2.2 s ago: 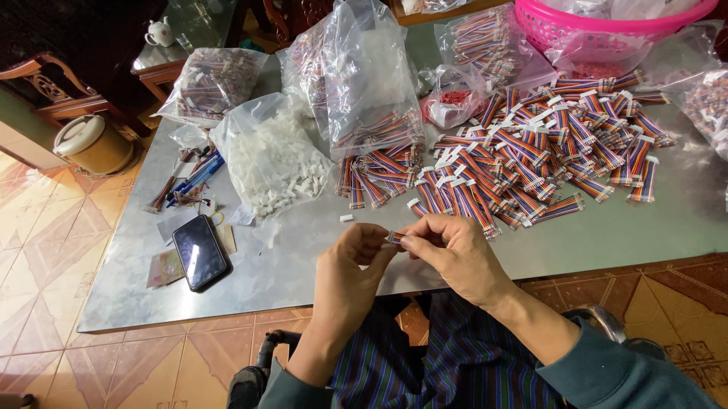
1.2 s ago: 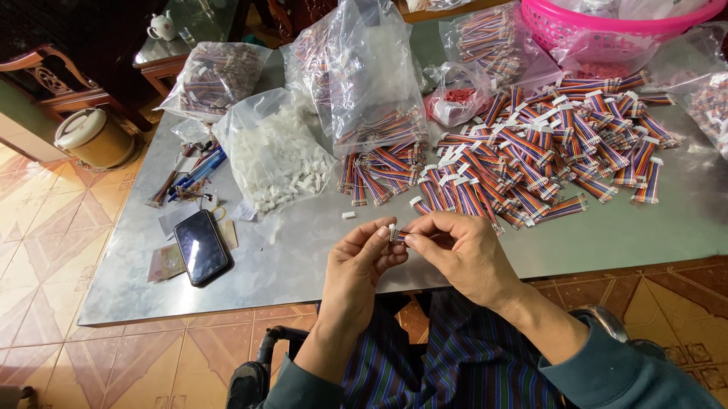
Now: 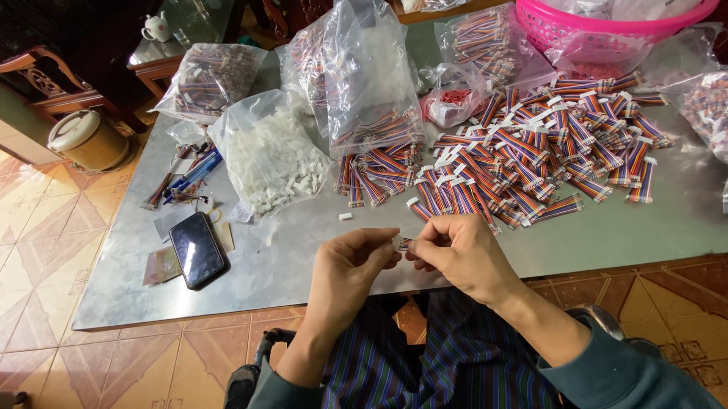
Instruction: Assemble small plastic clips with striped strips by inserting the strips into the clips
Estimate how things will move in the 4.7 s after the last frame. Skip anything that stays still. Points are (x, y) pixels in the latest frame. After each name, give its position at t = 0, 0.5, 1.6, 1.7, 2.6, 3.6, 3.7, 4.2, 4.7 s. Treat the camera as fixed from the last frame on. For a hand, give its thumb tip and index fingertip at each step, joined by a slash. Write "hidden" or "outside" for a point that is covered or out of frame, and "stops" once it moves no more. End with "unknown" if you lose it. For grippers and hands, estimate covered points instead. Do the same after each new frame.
striped ribbon strip: (407, 245) (405, 245) (398, 245) (399, 246) (404, 238) (454, 213) (454, 214) (451, 221) (446, 211)
small white plastic clip: (397, 243) (395, 244) (393, 242) (395, 242) (399, 234) hidden hidden (433, 217) (426, 204)
striped ribbon strip: hidden hidden hidden hidden hidden hidden hidden (342, 169) (401, 222)
left hand: (397, 247)/(398, 233) (392, 249)/(396, 235) (387, 240)/(395, 248) (389, 240)/(398, 251) (396, 233)/(402, 244) (392, 208)/(391, 186) (389, 204)/(391, 190) (338, 180)/(335, 159) (406, 247)/(388, 243)
right hand: (411, 249)/(413, 259) (409, 240)/(409, 251) (397, 249)/(398, 255) (400, 247)/(400, 256) (402, 246)/(399, 255) (442, 219)/(441, 210) (440, 219)/(441, 211) (420, 225)/(432, 218) (397, 246)/(397, 245)

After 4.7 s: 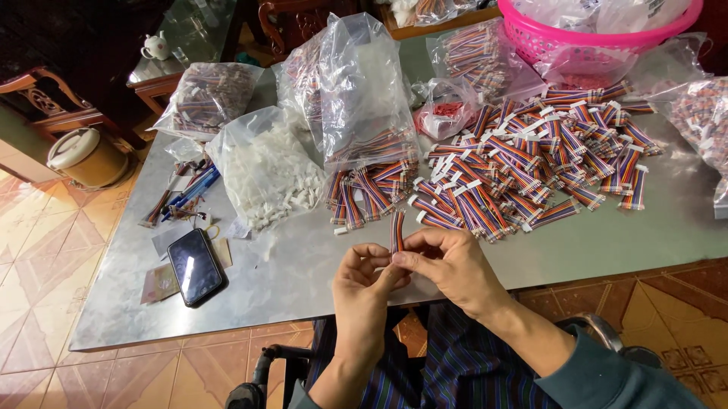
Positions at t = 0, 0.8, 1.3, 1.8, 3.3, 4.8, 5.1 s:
striped ribbon strip: (397, 235) (409, 270) (414, 288) (424, 288) (402, 244) (405, 260) (405, 261)
small white plastic clip: (340, 231) (340, 231) (340, 231) (340, 231) (374, 243) (395, 259) (395, 259)
left hand: (402, 260)/(384, 256) (407, 284)/(391, 270) (403, 259)/(399, 263) (405, 260)/(400, 261) (376, 248)/(372, 239) (392, 256)/(394, 248) (396, 263)/(397, 250)
right hand: (393, 259)/(394, 258) (398, 261)/(399, 262) (396, 272)/(405, 281) (404, 273)/(421, 282) (407, 247)/(409, 254) (406, 265)/(416, 280) (412, 260)/(414, 273)

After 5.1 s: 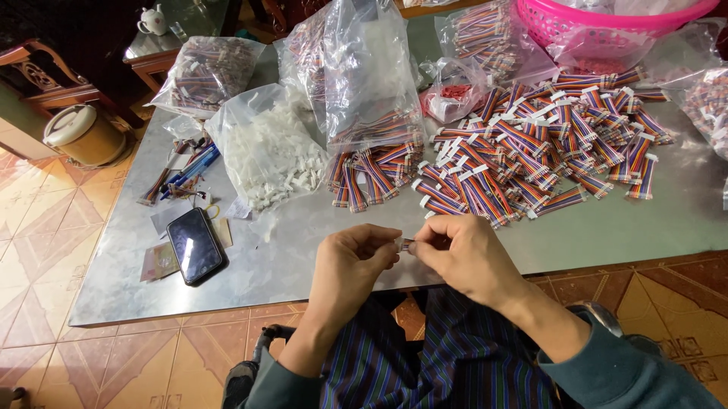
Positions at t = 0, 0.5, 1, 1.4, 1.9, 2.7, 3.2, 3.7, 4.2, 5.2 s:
striped ribbon strip: (408, 245) (412, 243) (413, 239) (402, 244) (403, 238) (454, 231) (443, 220) (444, 219) hidden hidden
small white plastic clip: (398, 243) (400, 242) (399, 239) (397, 239) (395, 236) (431, 216) (427, 217) (426, 208) hidden hidden
striped ribbon strip: hidden hidden hidden hidden hidden hidden (348, 188) (348, 198) (380, 215) (410, 262)
left hand: (399, 248)/(400, 235) (399, 245)/(402, 234) (396, 236)/(400, 230) (396, 232)/(401, 239) (389, 232)/(393, 249) (379, 206)/(346, 201) (351, 207)/(341, 196) (339, 218)/(332, 201) (380, 237)/(364, 212) (394, 243)/(393, 228)
right hand: (415, 244)/(417, 258) (410, 253)/(420, 262) (410, 248)/(415, 257) (405, 243)/(403, 251) (398, 248)/(401, 253) (450, 191)/(452, 170) (430, 224)/(428, 213) (430, 224)/(432, 211) (396, 240)/(399, 234) (396, 249)/(404, 256)

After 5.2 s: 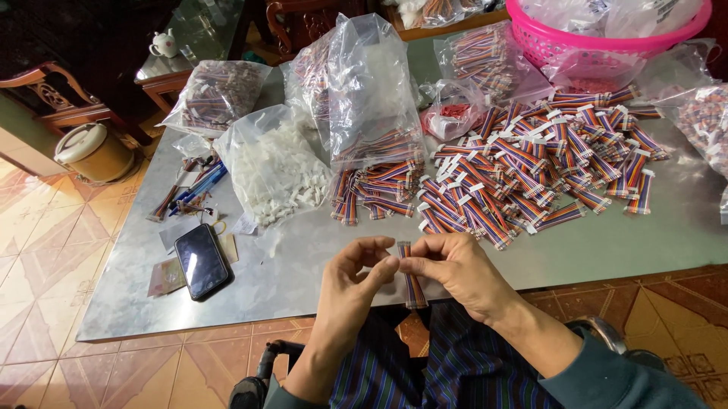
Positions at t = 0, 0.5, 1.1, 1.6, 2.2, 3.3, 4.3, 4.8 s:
striped ribbon strip: (411, 276) (423, 296) (393, 250) (393, 252) (394, 253) (400, 248) (400, 253) (401, 255)
handful of white plastic clips: hidden hidden hidden (291, 193) (318, 235) (312, 238) stops
left hand: (395, 258)/(394, 243) (407, 260)/(404, 267) (313, 196)/(309, 182) (322, 206)/(319, 210) (322, 228)/(329, 222) (389, 253)/(386, 249) (384, 246)/(391, 239) (386, 246)/(393, 241)
right hand: (397, 263)/(405, 270) (402, 276)/(413, 285) (396, 254)/(396, 263) (396, 255)/(397, 265) (398, 257)/(398, 263) (406, 250)/(405, 260) (405, 256)/(403, 261) (406, 256)/(411, 269)

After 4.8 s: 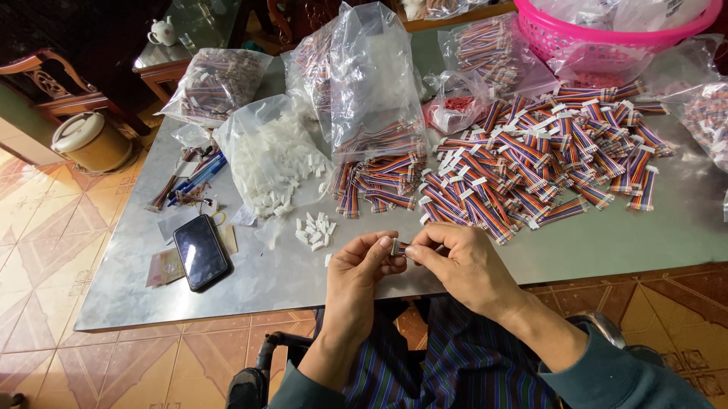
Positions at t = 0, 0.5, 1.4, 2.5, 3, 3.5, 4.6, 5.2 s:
striped ribbon strip: (404, 249) (409, 251) (409, 252) (413, 250) (403, 254) (403, 251) (455, 206) (470, 215)
small white plastic clip: (395, 247) (399, 249) (400, 251) (401, 248) (399, 249) (398, 246) hidden (459, 217)
left hand: (389, 239)/(396, 234) (394, 247)/(399, 238) (398, 256)/(400, 241) (398, 251)/(399, 239) (393, 246)/(400, 253) (394, 242)/(401, 255) (400, 209)/(406, 198) (391, 184)/(403, 178)
right hand: (409, 250)/(414, 263) (411, 253)/(422, 269) (413, 252)/(416, 266) (408, 259)/(413, 267) (404, 255)/(405, 262) (401, 258)/(400, 258) (456, 211)/(450, 200) (486, 212)/(476, 201)

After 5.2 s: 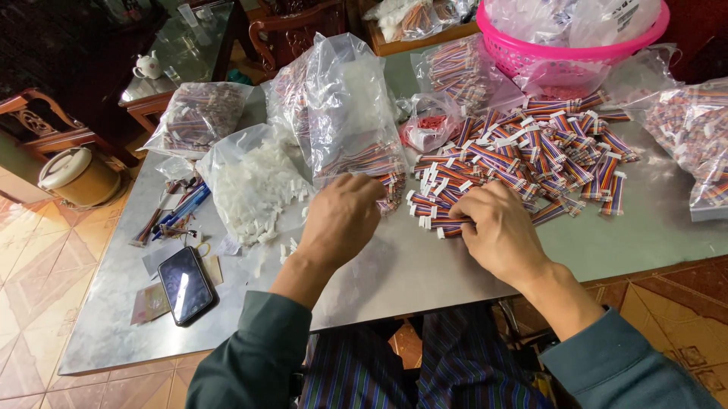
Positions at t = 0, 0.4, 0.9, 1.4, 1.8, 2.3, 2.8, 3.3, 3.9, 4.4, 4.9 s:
striped ribbon strip: (450, 231) (436, 235) hidden hidden hidden hidden hidden hidden hidden hidden hidden
small white plastic clip: (440, 233) (423, 233) hidden hidden hidden hidden hidden hidden hidden hidden hidden
striped ribbon strip: hidden (335, 220) (397, 238) (393, 245) (394, 252) (401, 281) (404, 309) (413, 311) (378, 283) (388, 264) (399, 252)
small white plastic clip: (312, 286) (312, 286) (312, 286) (312, 286) (312, 286) (312, 286) (312, 286) (312, 286) (312, 286) (344, 273) (378, 259)
left hand: (370, 206)/(382, 200) (340, 231)/(340, 222) (392, 267)/(378, 256) (388, 273)/(391, 272) (396, 278)/(397, 281) (396, 292)/(392, 282) (388, 277)/(388, 275) (388, 281)/(386, 282) (376, 283)/(374, 280) (327, 277)/(323, 278) (381, 262)/(384, 258)
right hand: (466, 226)/(455, 216) (438, 228)/(434, 229) (390, 256)/(393, 260) (390, 256)/(396, 259) (387, 274)/(388, 273) (389, 273)/(395, 276) (387, 289)/(396, 298) (389, 293)/(403, 303) (375, 285)/(377, 295) (395, 266)/(400, 276) (405, 253)/(406, 263)

